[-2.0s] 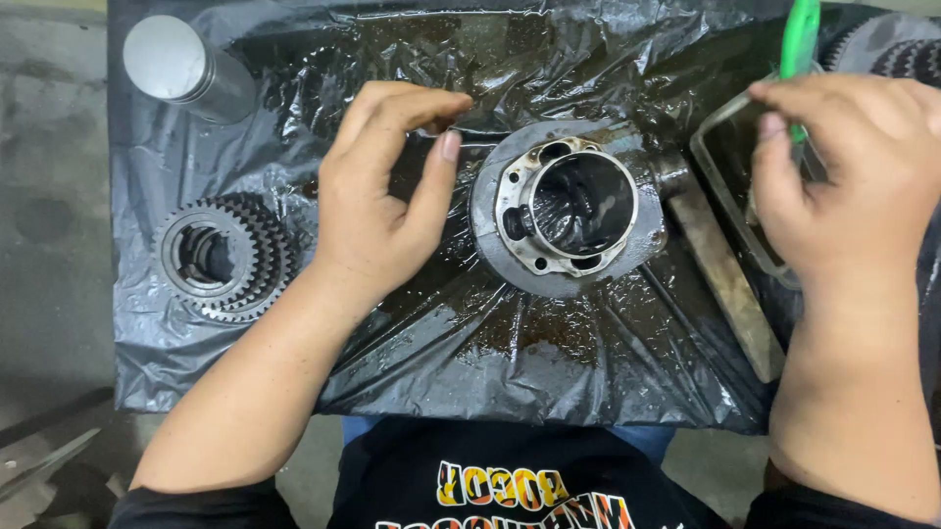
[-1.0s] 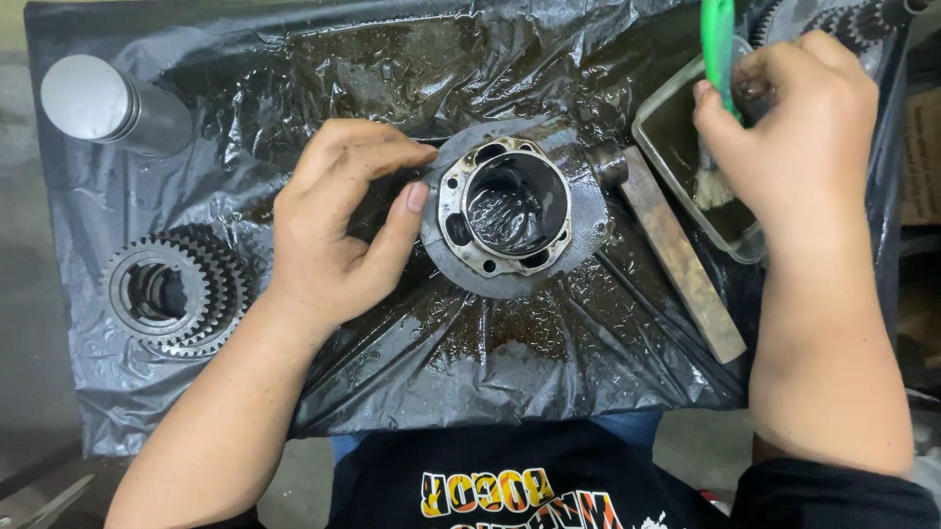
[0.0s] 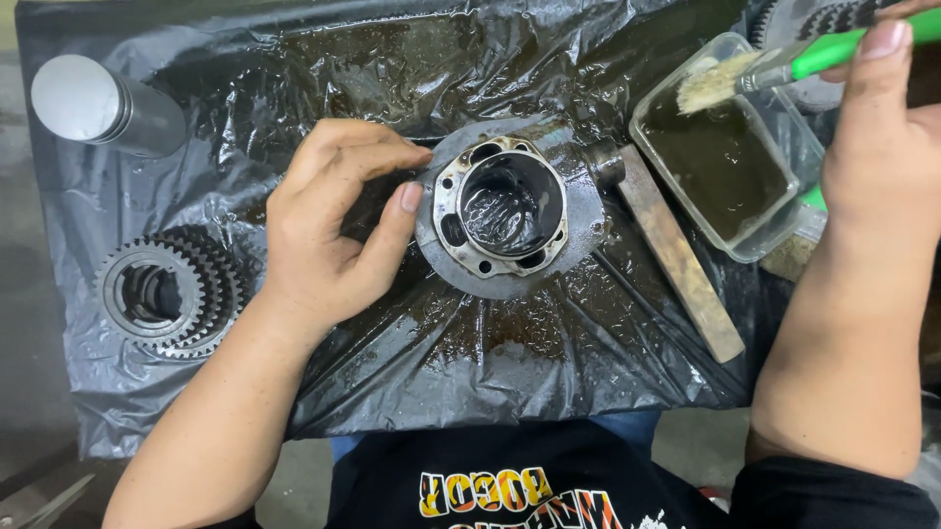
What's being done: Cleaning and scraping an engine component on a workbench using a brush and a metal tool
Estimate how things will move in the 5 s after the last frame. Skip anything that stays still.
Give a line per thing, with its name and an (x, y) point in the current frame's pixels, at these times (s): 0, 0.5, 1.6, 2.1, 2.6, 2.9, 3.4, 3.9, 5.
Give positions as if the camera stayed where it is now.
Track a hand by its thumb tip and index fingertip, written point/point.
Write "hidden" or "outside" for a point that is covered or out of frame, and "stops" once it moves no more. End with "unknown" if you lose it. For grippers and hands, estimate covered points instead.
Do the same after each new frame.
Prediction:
green-handled paintbrush: (820, 56) (772, 72) (779, 52) (781, 52) (787, 79) (763, 101) (759, 100) (734, 138) (755, 108)
right hand: (900, 23)/(827, 75) (783, 50)/(810, 42) (799, 26)/(829, 29) (807, 33)/(835, 29) (793, 49)/(818, 58) (747, 71)/(766, 89) (751, 73)/(778, 79) (759, 108)/(784, 106) (777, 74)/(804, 79)

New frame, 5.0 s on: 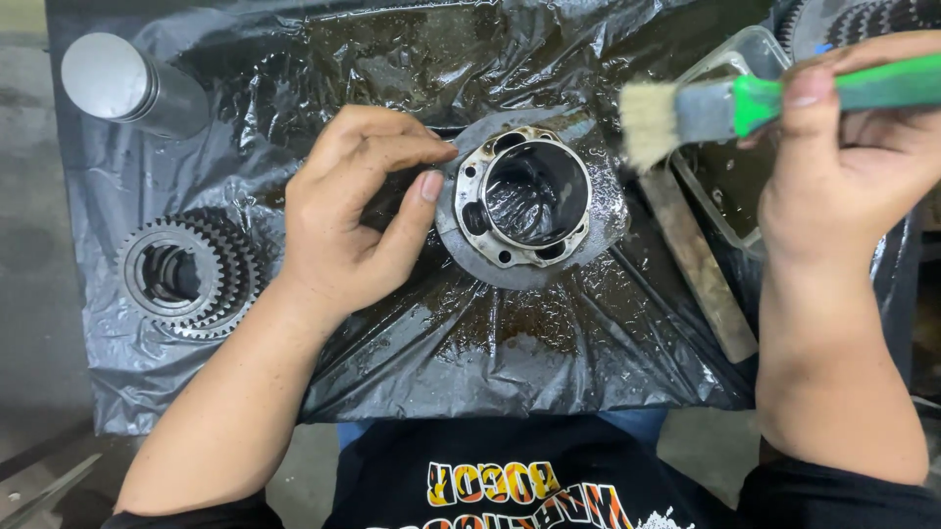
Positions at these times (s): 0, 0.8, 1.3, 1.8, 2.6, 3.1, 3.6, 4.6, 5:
green-handled paintbrush: (787, 100) (739, 147) (664, 191) (720, 252) (691, 272) (602, 323) (457, 156) (649, 31) (498, 64)
left hand: (432, 170)/(445, 150) (428, 172)/(441, 152) (429, 172)/(442, 153) (423, 173)/(440, 153) (422, 179)/(435, 155) (323, 175)/(382, 133) (213, 206)/(330, 121) (368, 176)/(395, 145) (340, 182)/(380, 139)
right hand: (805, 70)/(832, 75) (744, 115)/(761, 109) (642, 203)/(661, 182) (718, 277)/(710, 242) (684, 303)/(675, 269) (576, 359)/(566, 318) (412, 180)/(438, 163) (588, 30)/(612, 19) (479, 69)/(481, 64)

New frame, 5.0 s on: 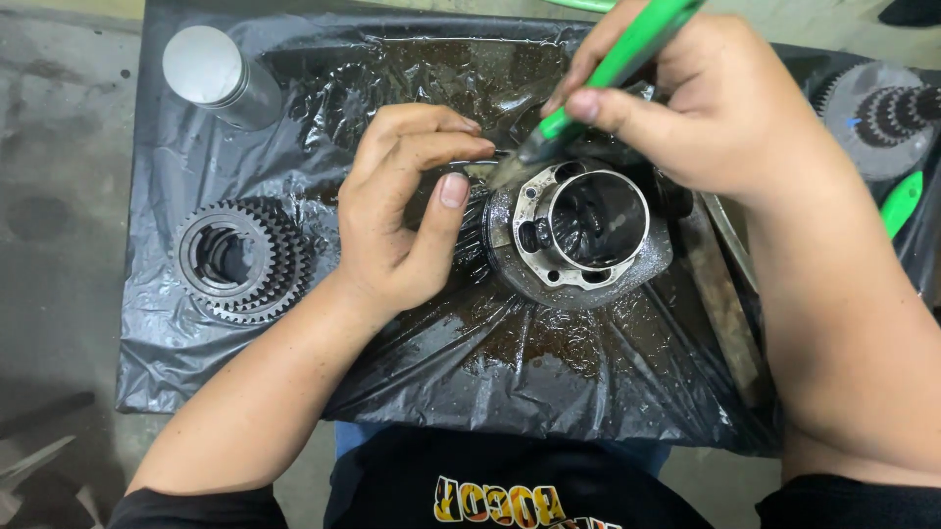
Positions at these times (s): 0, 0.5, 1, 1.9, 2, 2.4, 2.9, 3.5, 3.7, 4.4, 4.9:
green-handled paintbrush: (588, 97) (594, 101) (774, 93) (784, 221) (759, 233) (812, 188) (813, 171) (790, 254) (789, 220) (788, 284) (788, 309)
left hand: (453, 182)/(483, 149) (455, 181)/(485, 152) (476, 180)/(499, 159) (501, 188)/(522, 178) (503, 192)/(522, 179) (505, 193)/(525, 182) (505, 194)/(525, 185) (503, 194)/(524, 183) (503, 193)/(523, 182) (505, 197)/(526, 188) (511, 198)/(529, 186)
right hand: (571, 99)/(572, 95) (567, 116)/(578, 93) (766, 66)/(782, 65) (791, 219)/(778, 201) (765, 236)/(752, 214) (811, 176)/(803, 176) (833, 142)/(822, 156) (811, 240)/(755, 254) (812, 212)/(766, 219) (831, 314)/(739, 290) (818, 340)/(730, 319)

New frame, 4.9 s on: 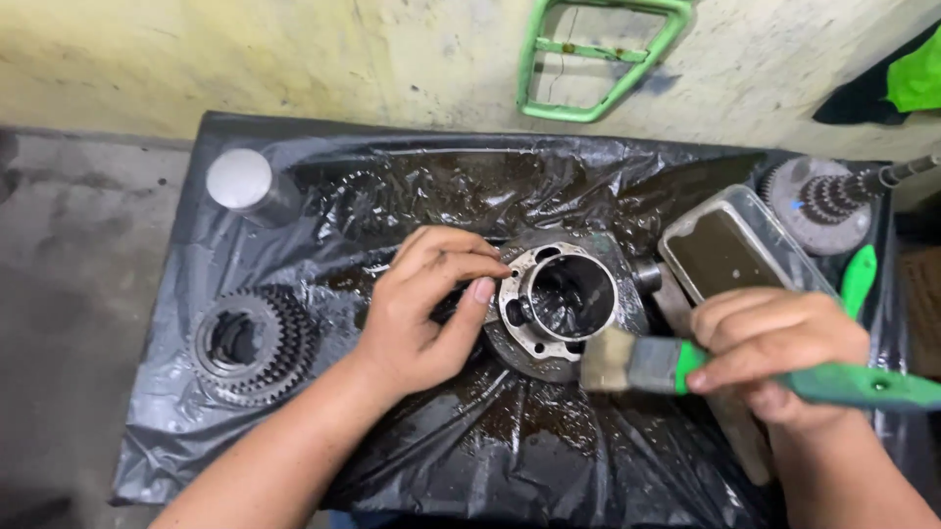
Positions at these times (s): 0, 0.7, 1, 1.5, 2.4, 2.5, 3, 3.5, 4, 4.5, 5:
green-handled paintbrush: (735, 373) (756, 316) (767, 295) (778, 284) (763, 308) (753, 273) (734, 271) (728, 264) (709, 275) (751, 289) (745, 287)
right hand: (758, 399)/(693, 386) (773, 315)/(725, 316) (796, 274)/(761, 295) (806, 260)/(763, 280) (775, 292)/(736, 308) (751, 265)/(725, 271) (729, 263)/(704, 274) (724, 267)/(739, 248) (713, 271)/(716, 261) (778, 269)/(766, 276) (774, 255)/(770, 267)

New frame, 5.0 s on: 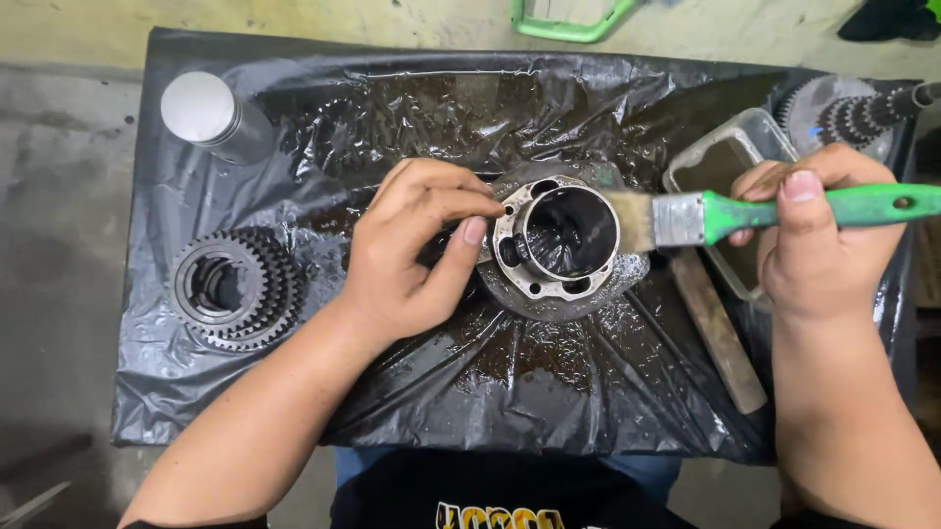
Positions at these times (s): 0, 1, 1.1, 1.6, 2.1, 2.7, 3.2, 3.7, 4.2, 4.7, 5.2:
green-handled paintbrush: (757, 215) (763, 215) (762, 243) (687, 317) (717, 324) (778, 242) (749, 206) (740, 239) (812, 210) (805, 221) (753, 239)
right hand: (794, 177)/(786, 191) (798, 185)/(782, 204) (799, 201)/(773, 223) (690, 344)/(662, 306) (736, 342)/(696, 315) (854, 222)/(811, 221) (782, 192)/(777, 198) (754, 223)/(732, 219) (852, 185)/(806, 200) (856, 187)/(806, 208) (767, 203)/(745, 240)

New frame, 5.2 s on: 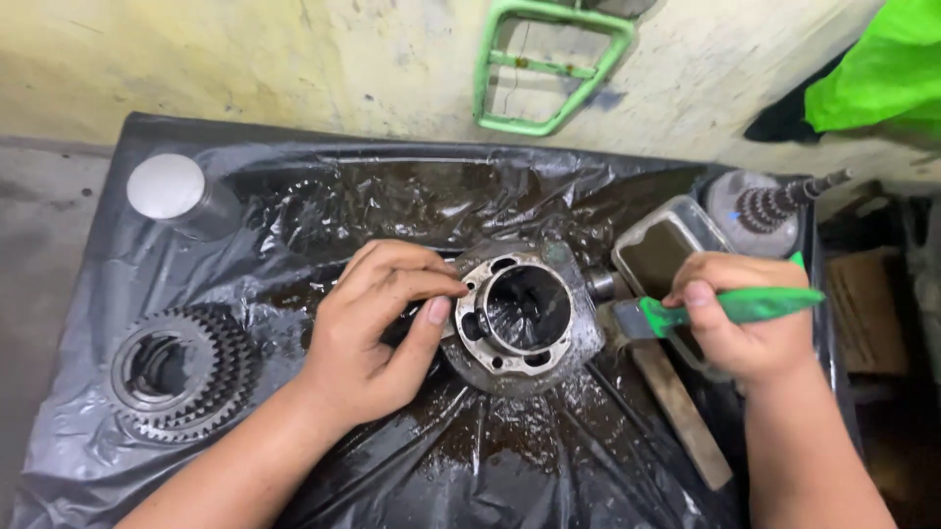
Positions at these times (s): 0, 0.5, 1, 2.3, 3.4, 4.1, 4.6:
green-handled paintbrush: (694, 312) (723, 305) (693, 307) (717, 304) (708, 308) (722, 303) (693, 306)
right hand: (701, 280)/(688, 312) (743, 271)/(708, 298) (716, 266)/(684, 301) (750, 259)/(716, 290) (731, 268)/(702, 293) (760, 268)/(726, 289) (705, 268)/(684, 299)

